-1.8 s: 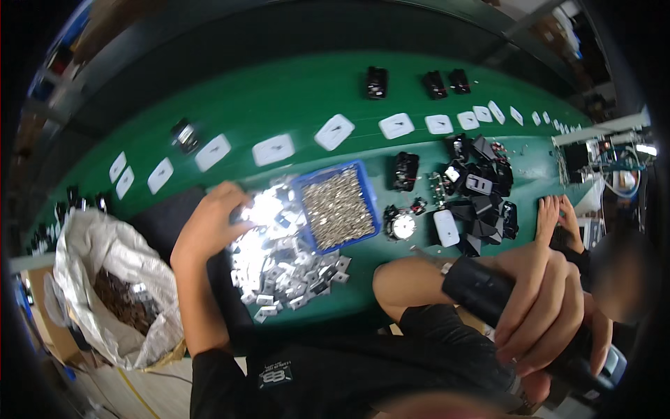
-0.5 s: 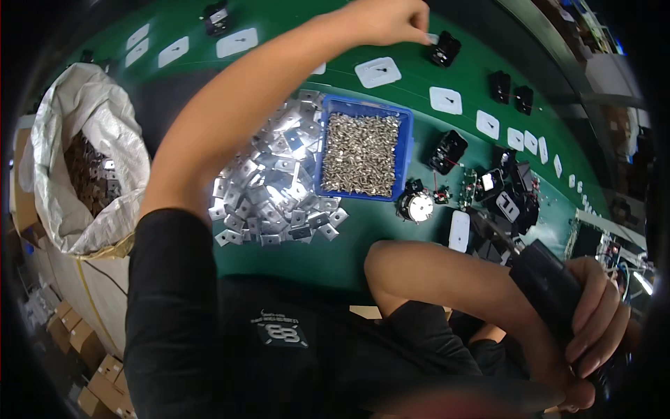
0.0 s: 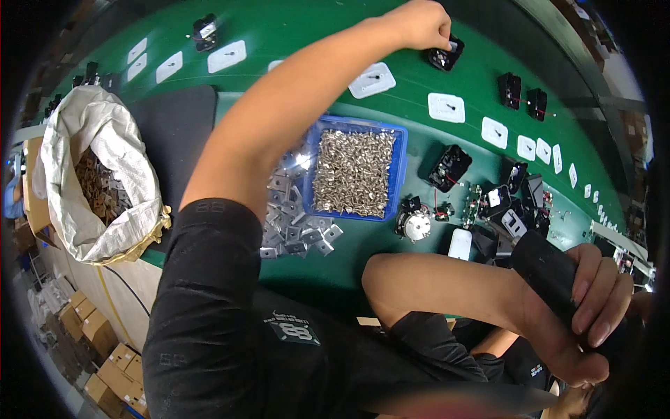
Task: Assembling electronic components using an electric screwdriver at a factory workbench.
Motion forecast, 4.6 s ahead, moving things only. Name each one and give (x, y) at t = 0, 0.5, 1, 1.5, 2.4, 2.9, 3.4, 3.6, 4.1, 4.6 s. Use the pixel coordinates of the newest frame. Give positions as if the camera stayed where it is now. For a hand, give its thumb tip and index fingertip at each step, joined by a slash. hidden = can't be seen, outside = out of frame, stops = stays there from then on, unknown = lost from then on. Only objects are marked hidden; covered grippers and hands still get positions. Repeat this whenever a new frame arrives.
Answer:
black electric screwdriver: (571, 293) (568, 290) (484, 363) (157, 175) (148, 167) (231, 192) (459, 218) (455, 210) (517, 186) (561, 240)
black plastic housing: (446, 54) (436, 45) (185, 146) (176, 157) (186, 157) (195, 159) hidden hidden hidden hidden
small square metal plate: (451, 46) (438, 44) (212, 125) (206, 149) (207, 149) (207, 149) hidden hidden hidden hidden
left hand: (451, 51)/(443, 41) (440, 42)/(445, 32) (206, 127)/(200, 113) (226, 188)/(199, 128) (223, 186)/(207, 133) (214, 179)/(201, 128) (322, 350)/(345, 331) (330, 362)/(358, 341) (296, 278)/(313, 233) (281, 268)/(299, 214)

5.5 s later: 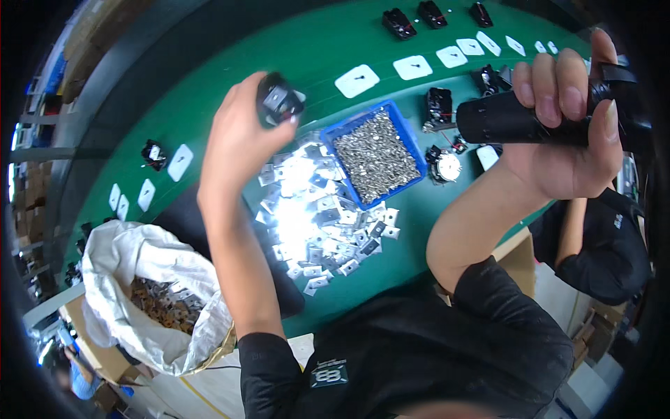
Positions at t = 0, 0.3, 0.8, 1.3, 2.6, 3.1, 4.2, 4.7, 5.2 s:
black electric screwdriver: (555, 115) (570, 133) (547, 128) (521, 121) (561, 179) (567, 201) (565, 207) (568, 204) (548, 116)
black plastic housing: (278, 102) (267, 75) (212, 99) stops
small square metal plate: (275, 98) (265, 74) (211, 97) stops
left hand: (287, 120)/(264, 73) (274, 96)/(257, 57) (403, 171)/(410, 120) (385, 160)/(385, 146) (359, 157)/(363, 139) (357, 153)/(361, 134) (357, 148)/(363, 132) (366, 160)/(375, 136) (271, 178)/(266, 156)

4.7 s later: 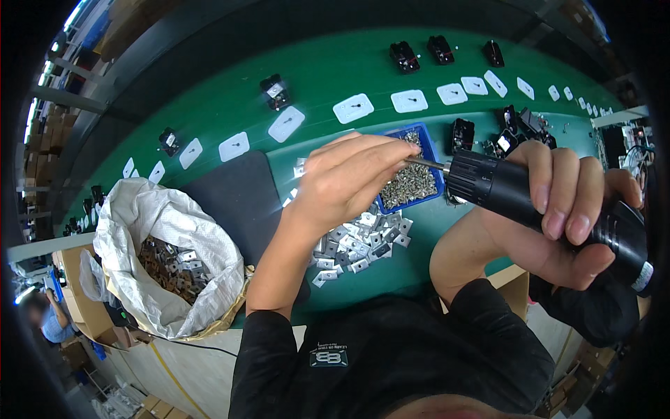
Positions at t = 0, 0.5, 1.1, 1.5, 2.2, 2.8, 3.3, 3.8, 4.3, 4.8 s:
black electric screwdriver: (550, 204) (547, 149) (566, 151) (566, 140) (563, 130) (557, 120) (530, 133) (514, 138) (507, 137) (475, 145)
black plastic housing: (404, 57) (404, 57) (404, 57) (404, 57) (404, 57) (377, 47) (347, 126) (362, 135) (363, 137) (365, 144)
small square metal plate: hidden hidden (298, 140) (384, 53) (381, 56) (370, 53) (358, 120) (374, 127) (373, 129) (372, 133)
left hand: (400, 165)/(411, 147) (306, 170)/(306, 150) (296, 149)/(284, 146) (378, 62)/(370, 57) (372, 57)/(365, 47) (378, 74)/(366, 35) (378, 156)/(365, 87) (394, 175)/(378, 88) (392, 175)/(380, 90) (390, 178)/(386, 101)
right hand: (593, 281)/(631, 199) (607, 219)/(605, 179) (620, 221)/(619, 185) (620, 197)/(614, 126) (624, 187)/(611, 114) (620, 167)/(611, 100) (602, 187)/(602, 92) (580, 178)/(598, 104) (572, 181)/(592, 111) (523, 197)/(557, 120)

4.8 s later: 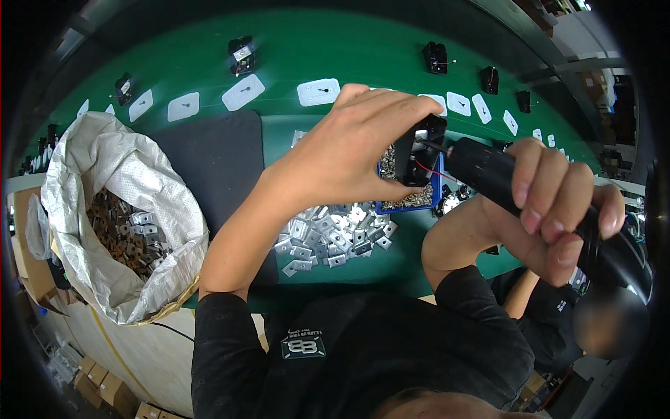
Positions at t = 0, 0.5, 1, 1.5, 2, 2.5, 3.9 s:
black electric screwdriver: (544, 204) (569, 199) (566, 202) (574, 232) (582, 229) (576, 218) (510, 204)
black plastic housing: (419, 150) (362, 46) (353, 42) stops
black plastic housing: (435, 58) (435, 58) (435, 58) (435, 58) (435, 58) (435, 58) (233, 226)
small square metal plate: (420, 138) (359, 44) (353, 43) stops
small square metal plate: hidden hidden (333, 147) (382, 99) (423, 46) (411, 49) (237, 214)
left hand: (407, 184)/(441, 111) (360, 68)/(357, 26) (337, 158)/(327, 145) (381, 105)/(377, 95) (420, 46)/(415, 38) (412, 48)/(405, 38) (230, 213)/(231, 194)
right hand: (564, 256)/(609, 221) (607, 256)/(607, 231) (605, 273)/(613, 245) (604, 294)/(605, 274) (598, 276)/(627, 252) (605, 269)/(631, 245) (516, 201)/(543, 149)

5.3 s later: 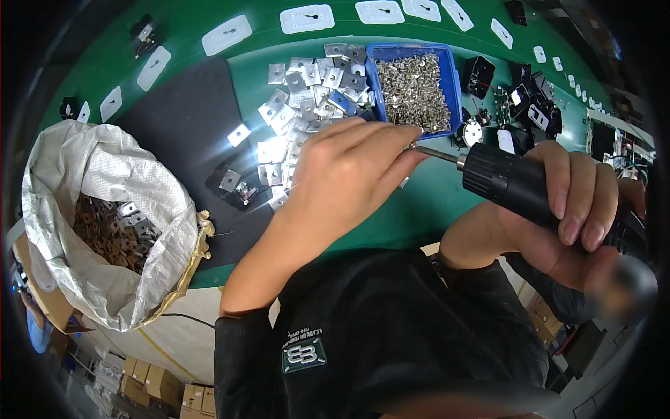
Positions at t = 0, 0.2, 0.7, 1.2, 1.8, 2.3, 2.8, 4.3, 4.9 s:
black electric screwdriver: (555, 197) (553, 213) (530, 264) (513, 280) (457, 360) (236, 239) (240, 179) (553, 47) (532, 18)
black plastic housing: (234, 184) (234, 184) (234, 184) (234, 184) (234, 184) (244, 184) (247, 178) outside outside
small square metal plate: (230, 180) (230, 180) (230, 180) (230, 180) (230, 180) (234, 179) (239, 167) outside outside
left hand: (410, 161)/(413, 131) (399, 164)/(414, 145) (385, 217)/(390, 205) (366, 222)/(372, 210) (344, 251)/(339, 245) (266, 203)/(222, 154) (270, 196)/(234, 147) (320, 11)/outside (242, 135)/(220, 115)
right hand: (601, 269)/(636, 202) (597, 281)/(632, 220) (569, 323)/(619, 274) (553, 339)/(610, 291) (477, 392)/(527, 387) (236, 278)/(205, 53) (230, 203)/(242, 55) (515, 35)/outside (487, 0)/outside

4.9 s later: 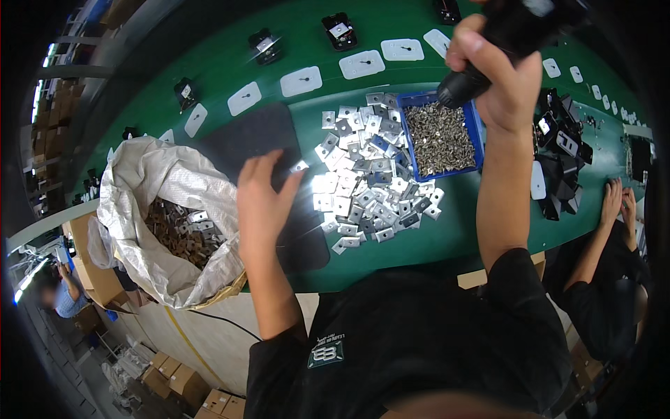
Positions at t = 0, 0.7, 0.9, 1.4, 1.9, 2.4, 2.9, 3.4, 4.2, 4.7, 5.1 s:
black electric screwdriver: (508, 42) (386, 48) (375, 91) (403, 76) (408, 75) (403, 72) (399, 73) (414, 53) (521, 59) (566, 129) (577, 143)
black plastic housing: (447, 9) (447, 9) (447, 9) (447, 9) (447, 9) (447, 9) (447, 9) (422, 9) (258, 196) (266, 207) (266, 207)
small square metal plate: (299, 167) (385, 38) (409, 10) outside (430, 10) (429, 22) outside (405, 8) (259, 190) (265, 203) (265, 203)
left hand: (296, 169)/(279, 152) (322, 82)/(313, 77) (398, 13)/(387, 6) (414, 2)/outside (421, 12)/(417, 5) (417, 22)/(415, 15) outside (394, 4)/outside (256, 187)/(245, 172) (376, 178)/(374, 150) (460, 160)/(456, 145)
right hand: (463, 40)/(459, 16) (394, 99)/(399, 44) (398, 127)/(388, 52) (415, 124)/(427, 35) (414, 124)/(431, 33) (413, 124)/(425, 32) (412, 126)/(424, 33) (417, 109)/(429, 22) (516, 37)/outside (614, 140)/(598, 46) unknown

